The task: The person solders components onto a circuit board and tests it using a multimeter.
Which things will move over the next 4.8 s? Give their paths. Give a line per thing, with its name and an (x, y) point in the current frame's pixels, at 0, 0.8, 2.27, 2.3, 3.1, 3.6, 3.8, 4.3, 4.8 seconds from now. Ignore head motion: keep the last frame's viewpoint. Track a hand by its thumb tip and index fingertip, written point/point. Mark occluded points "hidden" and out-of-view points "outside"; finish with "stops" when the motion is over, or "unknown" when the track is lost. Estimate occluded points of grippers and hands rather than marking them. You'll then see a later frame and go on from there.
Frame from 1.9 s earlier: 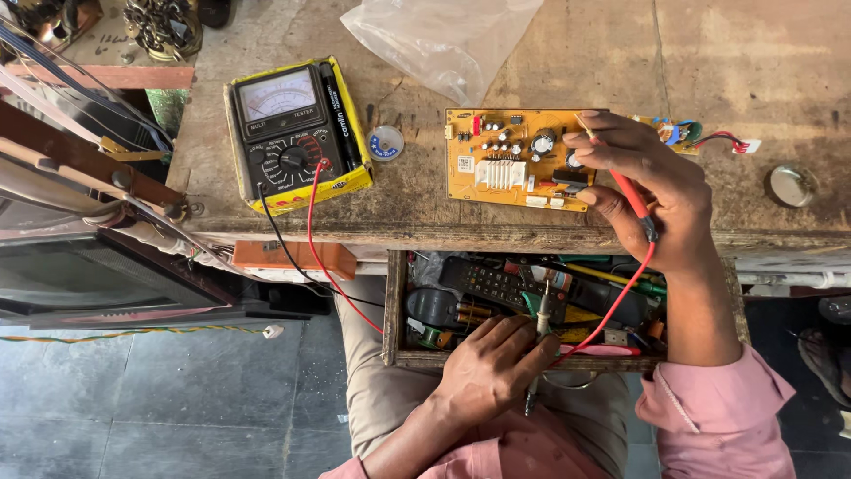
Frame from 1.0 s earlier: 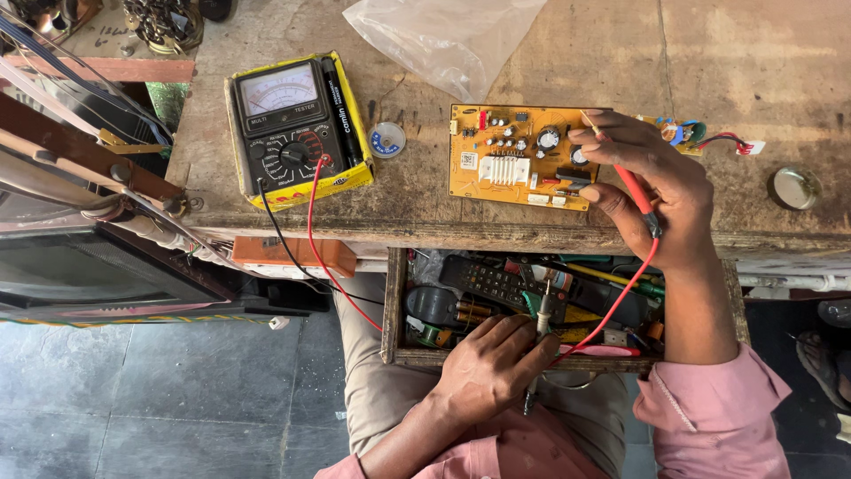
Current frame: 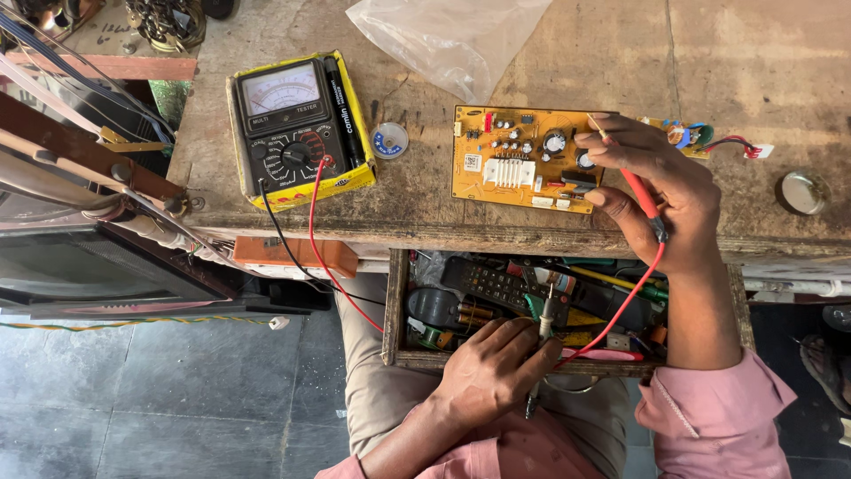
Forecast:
yellow and green circuit board: (532, 158) (530, 160) (523, 191) (523, 191) (510, 215) (512, 216) (518, 213) stops
red multimeter probe: (638, 190) (636, 194) (621, 200) (622, 200) (641, 204) (627, 221) (630, 219) (639, 225) (639, 224)
grey multimeter probe with black lead: (543, 334) (542, 335) (464, 245) (466, 245) (453, 185) (441, 197) (447, 203) (457, 217) (462, 217)
left hand: (537, 368)/(555, 339) (535, 367)/(553, 338) (484, 244)/(489, 209) (483, 239)/(491, 206) (483, 161)/(479, 135) (466, 171)/(461, 146) (487, 178)/(482, 140) (508, 212)/(511, 186) (508, 211)/(513, 188)
right hand: (583, 193)/(597, 154) (582, 197)/(596, 157) (580, 198)/(580, 161) (580, 199)/(580, 161) (611, 186)/(603, 159) (596, 210)/(598, 183) (597, 210)/(598, 181) (601, 212)/(598, 190) (601, 214)/(598, 191)

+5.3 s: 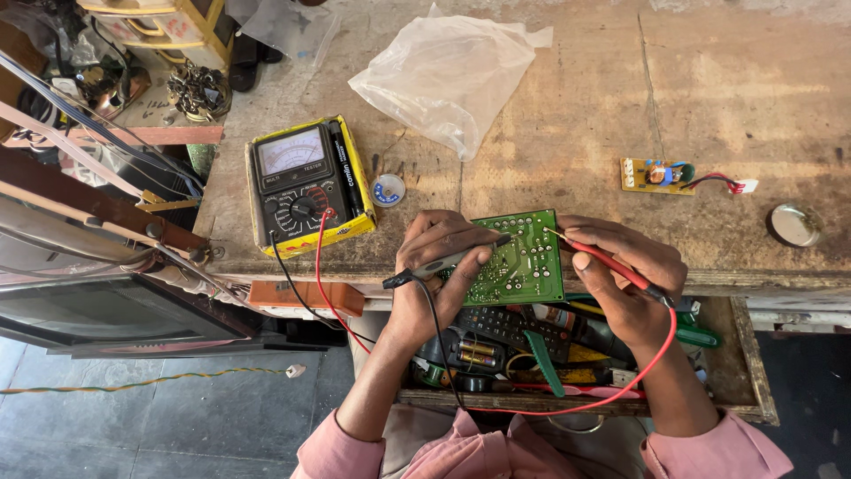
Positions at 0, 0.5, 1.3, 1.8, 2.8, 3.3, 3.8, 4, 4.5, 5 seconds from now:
yellow and green circuit board: (505, 258) (505, 259) (520, 270) (521, 294) (525, 290) (524, 289) (515, 295) (515, 297) (502, 294) (491, 225)
red multimeter probe: (616, 266) (613, 266) (627, 268) (628, 274) (650, 282) (653, 283) (646, 283) (642, 285) (629, 265) (610, 228)
grey multimeter probe with black lead: (444, 262) (443, 262) (428, 369) (511, 443) (533, 402) (533, 405) (522, 415) (523, 412) (480, 419) (441, 264)
left hand: (487, 254)/(492, 235) (487, 254)/(492, 235) (486, 306)/(488, 301) (553, 385)/(560, 367) (527, 372)/(551, 354) (529, 372)/(552, 353) (521, 378)/(543, 358) (519, 379)/(541, 359) (504, 343)/(526, 338) (484, 249)/(485, 228)
right hand: (577, 255)/(574, 233) (576, 255)/(573, 236) (576, 268)/(578, 238) (584, 283)/(584, 273) (595, 287)/(610, 280) (598, 288)/(612, 278) (587, 291)/(610, 286) (587, 293)/(608, 287) (568, 269)/(591, 258) (554, 230)/(571, 216)

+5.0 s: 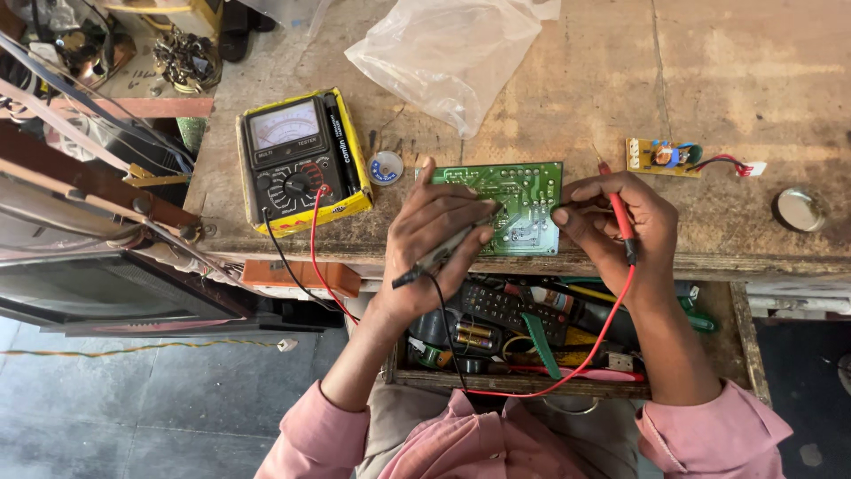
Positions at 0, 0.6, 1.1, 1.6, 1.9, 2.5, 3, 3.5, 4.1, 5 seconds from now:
red multimeter probe: (620, 213) (616, 214) (617, 215) (615, 214) (615, 217) (647, 217) (633, 241) (562, 364) (441, 347) (477, 288)
grey multimeter probe with black lead: (445, 249) (452, 258) (449, 258) (439, 255) (441, 257) (439, 257) (441, 256) (511, 355) (646, 312) (631, 274)
left hand: (490, 234)/(491, 211) (499, 247)/(501, 227) (494, 246)/(497, 225) (488, 245)/(489, 225) (487, 249)/(486, 227) (485, 248)/(484, 233) (487, 248)/(486, 234) (519, 331)/(544, 272) (485, 307)/(473, 255) (501, 263)/(502, 248)
right hand: (561, 215)/(579, 200) (566, 209)/(571, 194) (565, 211)/(572, 196) (566, 213)/(572, 197) (563, 216)/(572, 198) (635, 193)/(637, 154) (599, 235)/(601, 214) (549, 349)/(545, 317) (637, 270)/(641, 272) (589, 252)/(590, 236)

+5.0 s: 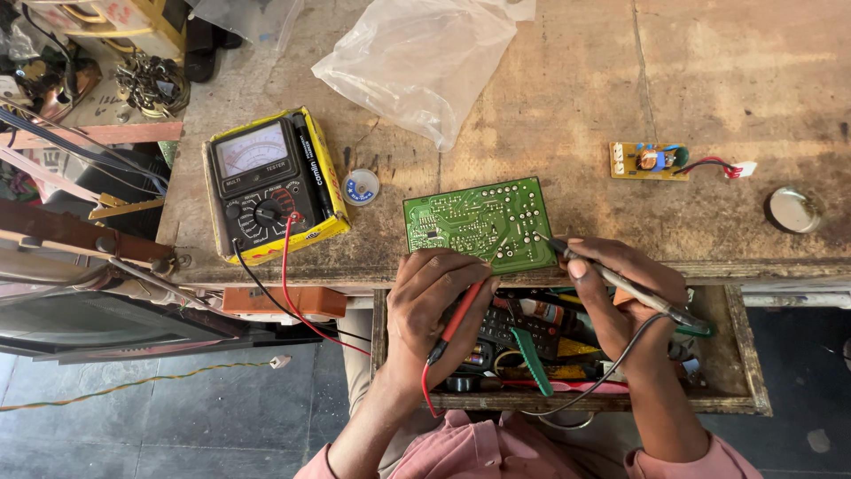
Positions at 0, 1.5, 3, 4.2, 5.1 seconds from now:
red multimeter probe: (461, 313) (450, 304) (491, 253) (259, 246) (300, 265)
grey multimeter probe with black lead: (625, 285) (593, 314) (582, 321) (570, 310) (574, 311)
left hand: (486, 283)/(485, 269) (484, 279)/(478, 266) (522, 266)/(527, 239) (282, 199)/(251, 218) (317, 233)/(316, 189)
right hand: (580, 263)/(581, 244) (540, 280)/(538, 270) (536, 285)/(534, 270) (526, 282)/(525, 266) (530, 280)/(529, 266)

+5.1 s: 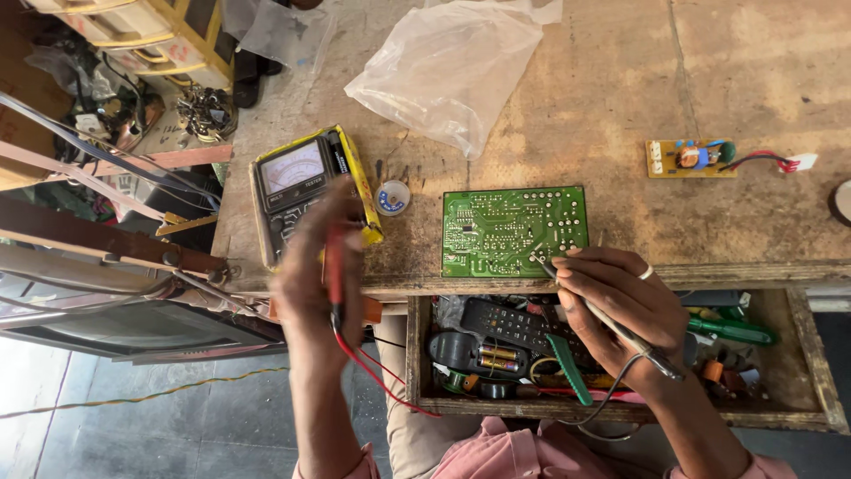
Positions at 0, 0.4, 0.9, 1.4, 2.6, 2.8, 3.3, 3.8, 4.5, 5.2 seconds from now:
yellow and green circuit board: (515, 232) (515, 232) (515, 232) (515, 232) (515, 232) (515, 232) (515, 232) (515, 232) (560, 229) (562, 234)
red multimeter probe: (335, 273) (501, 307) (498, 305) (496, 299) (533, 269) (531, 268) (536, 268) (392, 272) (430, 271) (441, 289)
grey multimeter probe with black lead: (612, 321) (642, 327) (652, 315) (656, 312) (624, 339) (622, 339) (626, 338) (662, 302) (717, 291) (723, 284)
left hand: (350, 241)/(348, 200) (521, 290)/(525, 257) (524, 290)/(529, 264) (521, 286)/(523, 262) (560, 271)/(568, 245) (556, 271)/(564, 244) (562, 275)/(570, 246) (430, 247)/(419, 229) (477, 263)/(460, 232) (482, 273)/(469, 248)
right hand: (564, 287)/(563, 273) (594, 280)/(592, 267) (605, 272)/(611, 259) (599, 273)/(608, 262) (563, 291)/(566, 273) (569, 293)/(570, 278) (571, 288)/(570, 271) (618, 262)/(628, 237) (652, 270)/(691, 229) (658, 266)/(702, 226)

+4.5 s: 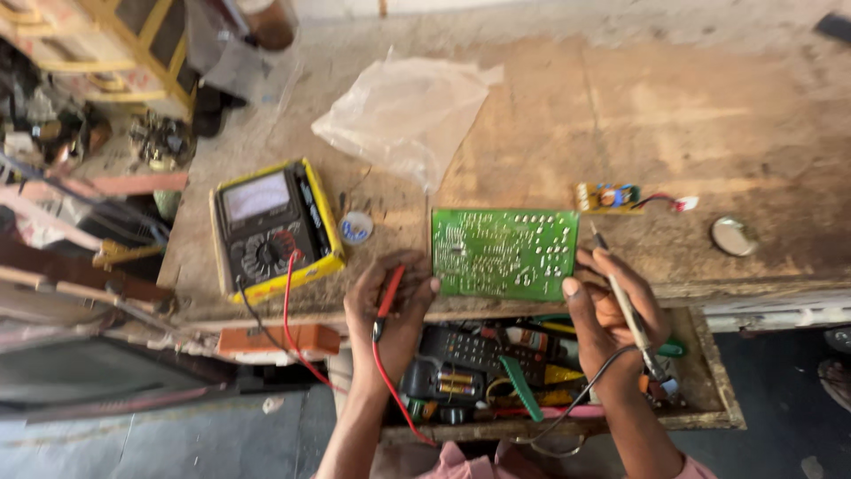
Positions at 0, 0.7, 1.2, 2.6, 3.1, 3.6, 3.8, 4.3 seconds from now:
yellow and green circuit board: (504, 253) (505, 258) (507, 261) (503, 270) (503, 273) (502, 268) stops
red multimeter probe: (390, 293) (399, 310) (404, 322) stops
grey multimeter probe with black lead: (625, 302) (629, 297) (633, 295) (640, 320) (643, 326) (637, 314) (636, 314) (630, 308)
left hand: (432, 285)/(418, 257) (437, 295)/(425, 272) (441, 300)/(425, 280) stops
right hand: (577, 287)/(602, 253) (581, 284)/(610, 252) (582, 284)/(618, 255) (580, 303)/(620, 273) (580, 301)/(623, 271) (577, 296)/(618, 269) (576, 296)/(616, 267) (571, 290)/(610, 261)

